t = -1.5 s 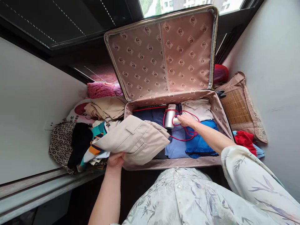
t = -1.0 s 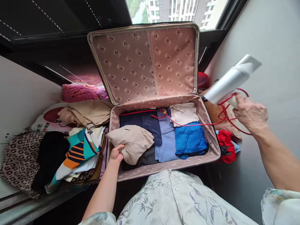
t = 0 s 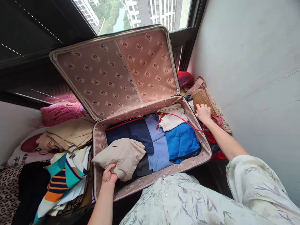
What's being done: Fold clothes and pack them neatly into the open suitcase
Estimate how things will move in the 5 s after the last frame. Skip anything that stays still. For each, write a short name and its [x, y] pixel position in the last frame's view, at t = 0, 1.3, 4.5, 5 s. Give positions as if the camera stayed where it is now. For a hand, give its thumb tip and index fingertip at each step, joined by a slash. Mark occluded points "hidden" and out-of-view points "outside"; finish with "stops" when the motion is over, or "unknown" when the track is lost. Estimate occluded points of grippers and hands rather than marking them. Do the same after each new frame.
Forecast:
beige folded trousers: [121, 157] [130, 143] [115, 160] [85, 137]
hair dryer with red cord: [192, 105] [205, 116] [203, 120] [203, 120]
cream folded garment: [172, 117] [172, 117] [117, 136] [33, 151]
navy garment with red trim: [131, 133] [131, 133] [85, 136] outside
left hand: [116, 163]/[115, 156] [110, 144]/[108, 138] [100, 149]/[107, 142] [6, 157]/[19, 150]
right hand: [196, 110]/[196, 108] [209, 114]/[210, 108] [103, 168]/[110, 144] [1, 211]/outside

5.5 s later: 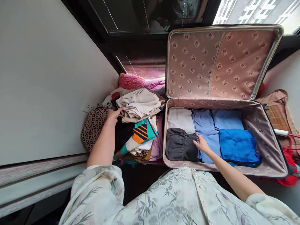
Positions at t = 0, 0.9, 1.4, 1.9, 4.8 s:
navy garment with red trim: [115, 100] [123, 101] [123, 101] hidden hidden
dark gray folded pants: [183, 151] [186, 150] [186, 120] [184, 121] [188, 120]
light gray folded garment: [180, 119] [180, 119] hidden hidden [173, 113]
left hand: [124, 108]/[117, 108] [182, 139]/[183, 134] [180, 121]/[170, 113] [182, 124]/[169, 120] [185, 122]/[176, 117]

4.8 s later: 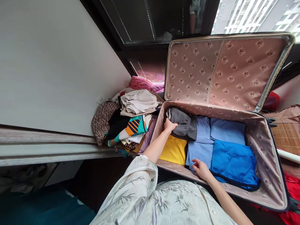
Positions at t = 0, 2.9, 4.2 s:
dark gray folded pants: [182, 124] [125, 120] [125, 120]
periwinkle folded garment: [200, 154] [209, 156] hidden
bright blue garment with dark trim: [234, 163] [240, 161] [236, 160]
left hand: [178, 125]/[170, 119] [207, 162]/[204, 153] unknown
right hand: [193, 166]/[191, 163] [231, 160]/[235, 149] [231, 159]/[231, 148]

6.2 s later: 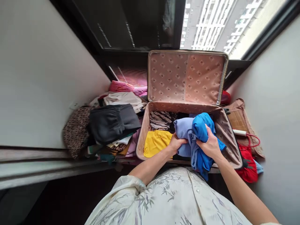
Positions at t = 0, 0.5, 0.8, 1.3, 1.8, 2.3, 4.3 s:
periwinkle folded garment: [184, 134] [110, 126] [117, 119] [126, 107] stops
bright blue garment with dark trim: [205, 139] [114, 97] [105, 109] [101, 111] stops
light blue folded pants: [202, 124] [202, 124] [202, 124] [202, 124] [202, 124] [200, 123] [139, 101]
left hand: [189, 142]/[186, 134] [104, 121]/[100, 116] [99, 132]/[95, 133] [79, 122]/[76, 118] [145, 147]/[141, 138] [145, 147]/[141, 141] [144, 148]/[143, 145]
right hand: [195, 139]/[201, 123] [97, 124]/[80, 99] [104, 128]/[90, 122] [129, 134]/[122, 121] [206, 142]/[206, 134] [203, 131]/[199, 124] unknown

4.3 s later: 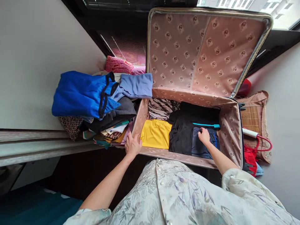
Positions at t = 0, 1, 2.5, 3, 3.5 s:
yellow shorts: [156, 134] [156, 134] [165, 128] [152, 118] [175, 78]
zebra-striped garment: [162, 109] [162, 109] [170, 112] [162, 85] [191, 83]
left hand: [140, 139]/[139, 135] [145, 140]/[144, 130] [166, 123]/[163, 120] [155, 100]/[152, 91] [180, 108]/[176, 105]

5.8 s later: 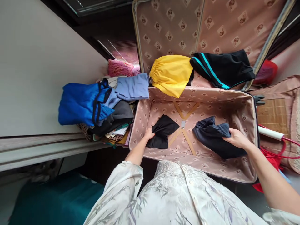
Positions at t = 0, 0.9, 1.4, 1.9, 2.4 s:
small black folded garment: [162, 131] [157, 127] [178, 133] [174, 132] [171, 132]
slate blue shorts: [217, 137] [214, 136] [206, 128] [205, 128] [211, 128]
left hand: [154, 135]/[152, 128] [163, 134]/[160, 120] [176, 152]/[185, 137] unknown
right hand: [223, 137]/[223, 136] [219, 137]/[221, 135] [213, 128]/[217, 126] [211, 127]/[216, 122] [216, 128]/[223, 123]

